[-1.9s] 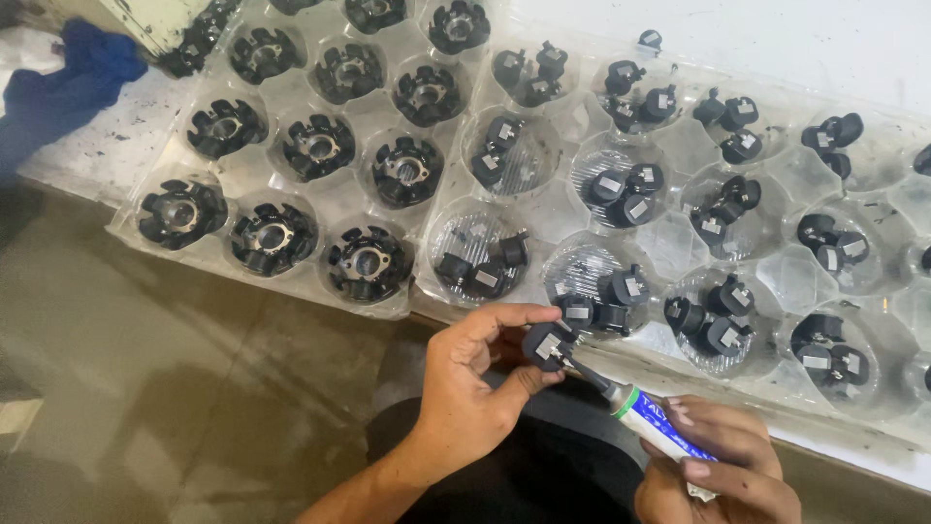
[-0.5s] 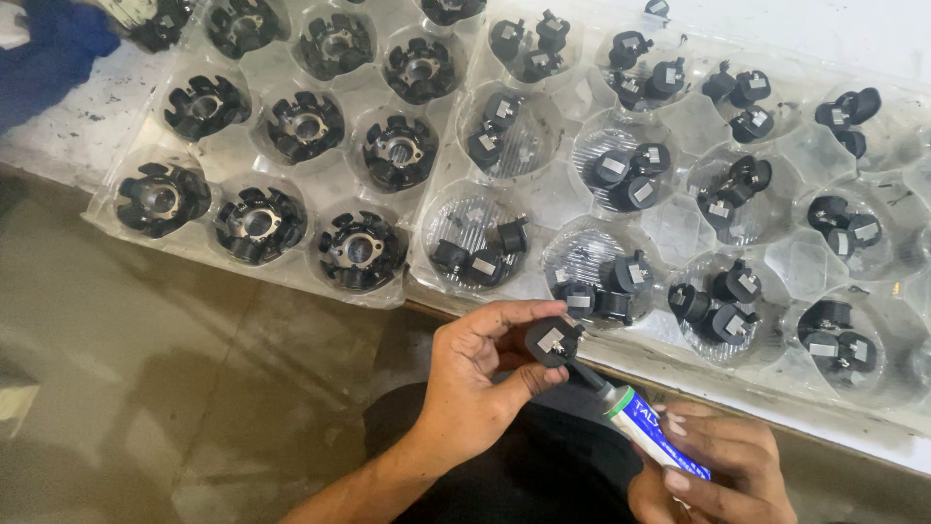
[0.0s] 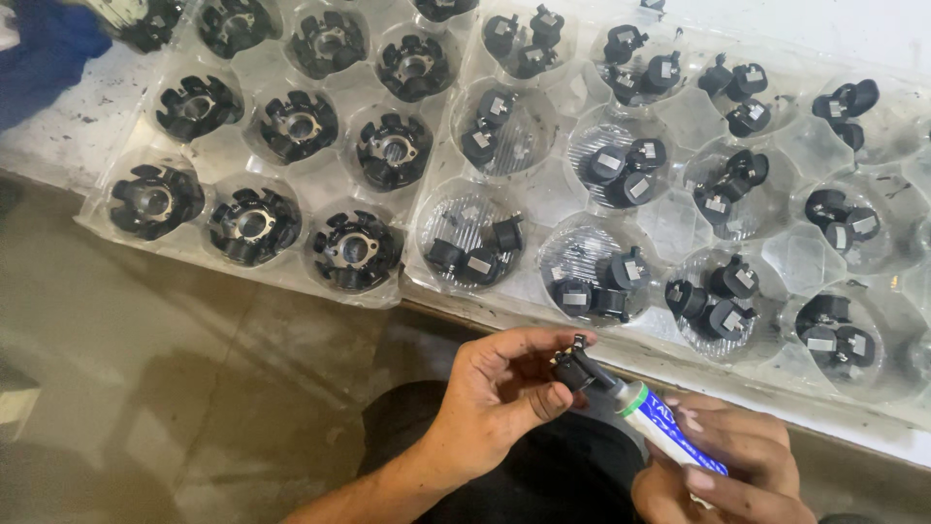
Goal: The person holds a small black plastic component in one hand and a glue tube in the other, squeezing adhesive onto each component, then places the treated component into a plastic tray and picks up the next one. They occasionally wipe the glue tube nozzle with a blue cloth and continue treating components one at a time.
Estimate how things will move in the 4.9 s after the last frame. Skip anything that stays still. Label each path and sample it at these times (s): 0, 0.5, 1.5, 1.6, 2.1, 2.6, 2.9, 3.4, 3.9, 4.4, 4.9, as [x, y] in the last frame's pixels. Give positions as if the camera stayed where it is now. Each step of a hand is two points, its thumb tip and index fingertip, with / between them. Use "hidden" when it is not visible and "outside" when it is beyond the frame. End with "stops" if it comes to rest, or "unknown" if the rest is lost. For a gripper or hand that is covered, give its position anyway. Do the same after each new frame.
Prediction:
white and blue glue tube: [658, 424] [659, 418] outside outside [861, 492] [750, 422] [742, 425] [736, 412] [725, 422] [717, 420] [766, 429]
small black round component: [572, 367] [570, 364] [550, 139] [550, 137] [545, 138] stops
small black round component: [604, 164] [604, 164] [604, 164] [604, 164] [589, 240] [572, 330] [595, 341] [590, 339] [595, 343] [594, 340] [610, 357]
left hand: [566, 391]/[578, 338] [564, 384]/[584, 343] [593, 177]/[600, 133] [607, 164]/[619, 118] [712, 175]/[720, 155] [712, 339]/[689, 289] [665, 357]/[646, 277] [631, 343]/[646, 279] [637, 359]/[651, 290] [628, 354]/[639, 283] [647, 374]/[646, 307]
right hand: [639, 421]/[712, 456] [633, 431]/[706, 450] outside outside [858, 509]/outside [807, 450]/[774, 412] [791, 467]/[789, 429] [713, 447]/[791, 444] [730, 461]/[777, 453] [723, 459]/[764, 449] [735, 438]/[825, 450]

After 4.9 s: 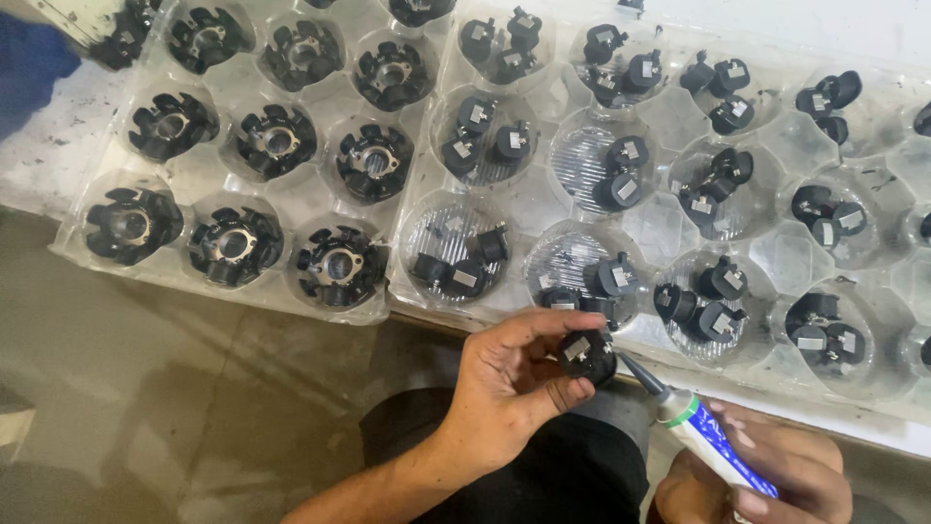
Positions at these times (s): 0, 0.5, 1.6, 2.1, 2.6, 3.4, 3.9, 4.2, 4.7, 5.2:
white and blue glue tube: [701, 434] [670, 424] [784, 506] [796, 493] [784, 483] [732, 435] [704, 439] [697, 441] [685, 439] [734, 468]
small black round component: [585, 355] [579, 365] [636, 147] hidden hidden [582, 151] stops
small black round component: [623, 191] [623, 191] [623, 191] [623, 191] [607, 245] [575, 357] [580, 347] [588, 347] [583, 344] [605, 380]
left hand: [591, 386]/[590, 322] [572, 390]/[590, 339] [656, 190]/[675, 136] [619, 179]/[639, 150] [670, 209]/[702, 203] [634, 381]/[618, 332] [609, 378]/[625, 319] [615, 379]/[630, 317] [606, 379]/[611, 312] [626, 421]/[629, 354]
right hand: [677, 441]/[747, 454] [659, 430]/[719, 462] [780, 519]/outside [782, 503]/outside [780, 503]/outside [714, 449]/[790, 447] [688, 453]/[765, 485] [673, 475]/[733, 490] [662, 473]/[718, 490] [725, 448]/[781, 497]

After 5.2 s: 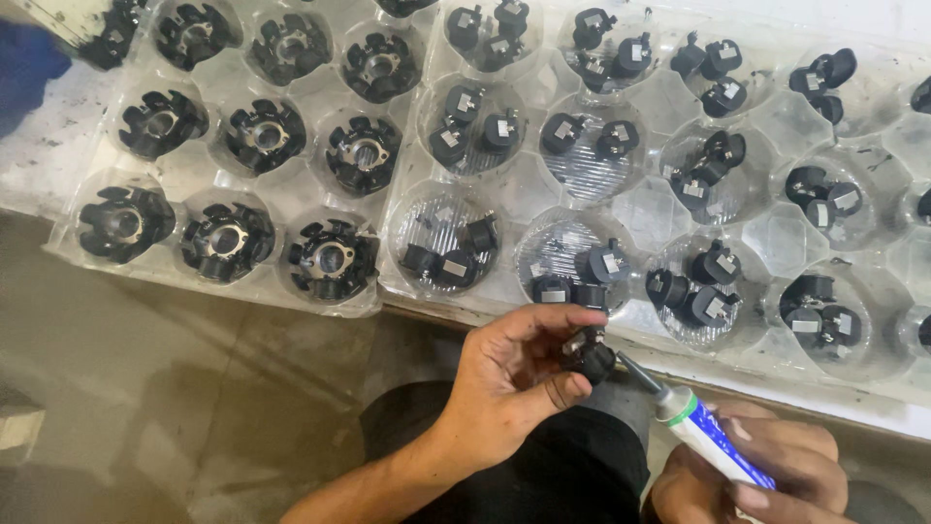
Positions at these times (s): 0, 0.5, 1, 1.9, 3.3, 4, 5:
white and blue glue tube: [700, 431] [673, 424] [676, 418] [786, 503] [704, 439] [647, 436] [633, 439]
small black round component: [588, 357] [582, 361] [567, 357] [598, 187] [584, 188] stops
small black round component: [618, 137] [618, 137] [618, 137] [618, 137] [528, 350] stops
left hand: [589, 385]/[594, 321] [573, 386]/[587, 333] [560, 380]/[575, 325] [599, 202]/[653, 183] [612, 388]/[594, 299] [542, 370]/[551, 313] [524, 379]/[529, 308]
right hand: [692, 413]/[744, 456] [662, 425]/[715, 462] [670, 427]/[734, 462] [776, 513]/outside [752, 491]/[780, 477] [634, 464]/[681, 469] [626, 467]/[665, 476]

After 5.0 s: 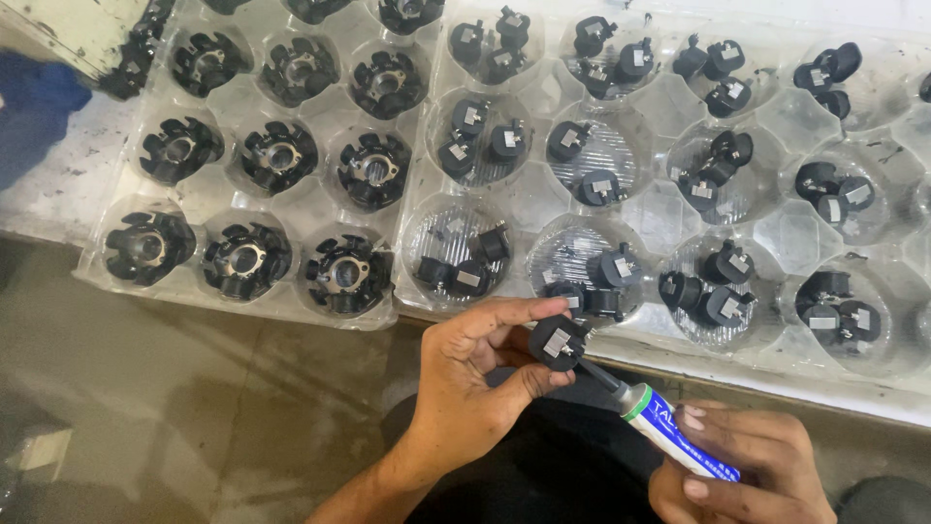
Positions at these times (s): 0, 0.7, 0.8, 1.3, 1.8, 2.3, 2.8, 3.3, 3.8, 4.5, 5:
white and blue glue tube: [665, 429] [683, 431] [679, 428] [673, 433] [798, 465] [813, 498] [758, 421] [727, 427] [662, 438] [647, 434] [649, 430]
small black round component: [556, 342] [592, 370] [593, 372] [580, 373] [596, 218] [605, 182] [612, 152] stops
small black round component: [492, 245] [492, 245] [492, 245] [492, 245] hidden hidden hidden [477, 260] [547, 343] stops
left hand: [559, 373]/[562, 306] [584, 405]/[594, 341] [575, 407]/[585, 347] [562, 401]/[587, 354] [612, 279]/[618, 215] [660, 188]/[627, 141] [532, 248]/[523, 220] [523, 280]/[516, 248] [550, 376]/[538, 321] [540, 385]/[545, 323] [537, 383]/[540, 317]
right hand: [659, 458]/[699, 464] [681, 432]/[720, 464] [683, 420]/[707, 456] [647, 461]/[705, 482] [786, 462]/outside [798, 497]/outside [749, 425]/[815, 462] [711, 444]/[785, 474] [646, 457]/[713, 473] [635, 462]/[679, 490] [633, 475]/[679, 496]

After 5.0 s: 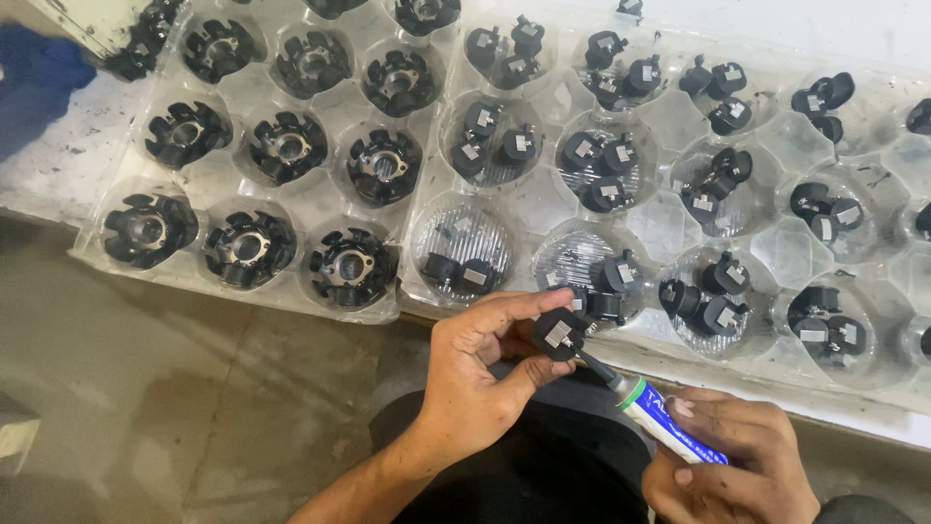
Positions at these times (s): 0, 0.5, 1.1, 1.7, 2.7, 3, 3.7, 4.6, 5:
white and blue glue tube: [659, 415] [690, 426] [661, 413] [718, 414] [711, 418] [692, 409] [677, 429] [656, 435] [660, 442]
small black round component: [559, 333] [571, 351] [570, 358] [531, 316] [479, 224] stops
small black round component: [441, 268] [441, 268] [441, 268] [441, 268] hidden hidden [513, 353] [551, 367] [553, 368]
left hand: [558, 363]/[566, 298] [576, 382]/[579, 320] [557, 375]/[576, 329] [541, 344]/[534, 289] [471, 272]/[465, 244] [470, 294]/[469, 249] [546, 386]/[507, 312] [564, 388]/[559, 334] [564, 393]/[559, 334]
right hand: [642, 458]/[688, 476] [667, 407]/[721, 435] [639, 434]/[695, 455] [700, 401]/[773, 451] [701, 412]/[760, 458] [686, 410]/[741, 449] [694, 440]/[719, 430] [664, 460]/[690, 476] [676, 487]/[688, 477]

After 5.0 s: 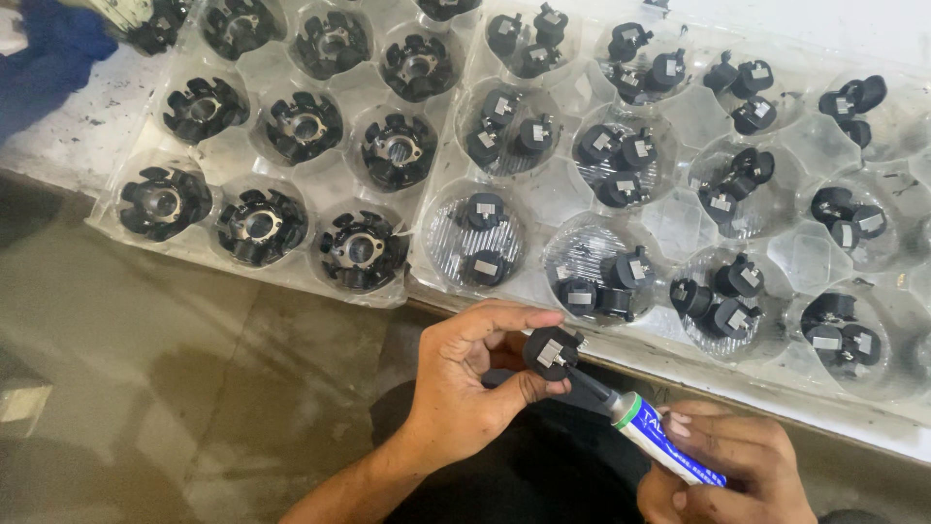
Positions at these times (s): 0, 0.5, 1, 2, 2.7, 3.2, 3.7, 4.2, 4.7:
white and blue glue tube: [655, 435] [659, 414] [659, 416] [737, 460] [732, 446] [800, 441] [625, 386] [614, 398] [611, 406]
small black round component: [550, 352] [556, 347] [568, 365] [483, 265] hidden hidden [429, 232] stops
small black round component: [486, 268] [486, 268] [486, 268] [486, 268] [486, 268] [525, 265] [498, 320] [514, 325] [529, 333]
left hand: [560, 378]/[557, 317] [567, 378]/[564, 317] [565, 389]/[581, 337] [486, 294]/[478, 240] [460, 250]/[472, 208] [504, 293]/[545, 266] [504, 336]/[485, 291] [507, 331]/[496, 283] [523, 356]/[523, 296]
right hand: [668, 481]/[681, 470] [649, 425]/[702, 457] [645, 443]/[691, 475] [732, 472]/[774, 487] [767, 467]/[765, 429] [805, 414]/[812, 437] [622, 381]/[672, 415] [607, 404]/[656, 435] [600, 443]/[643, 459]

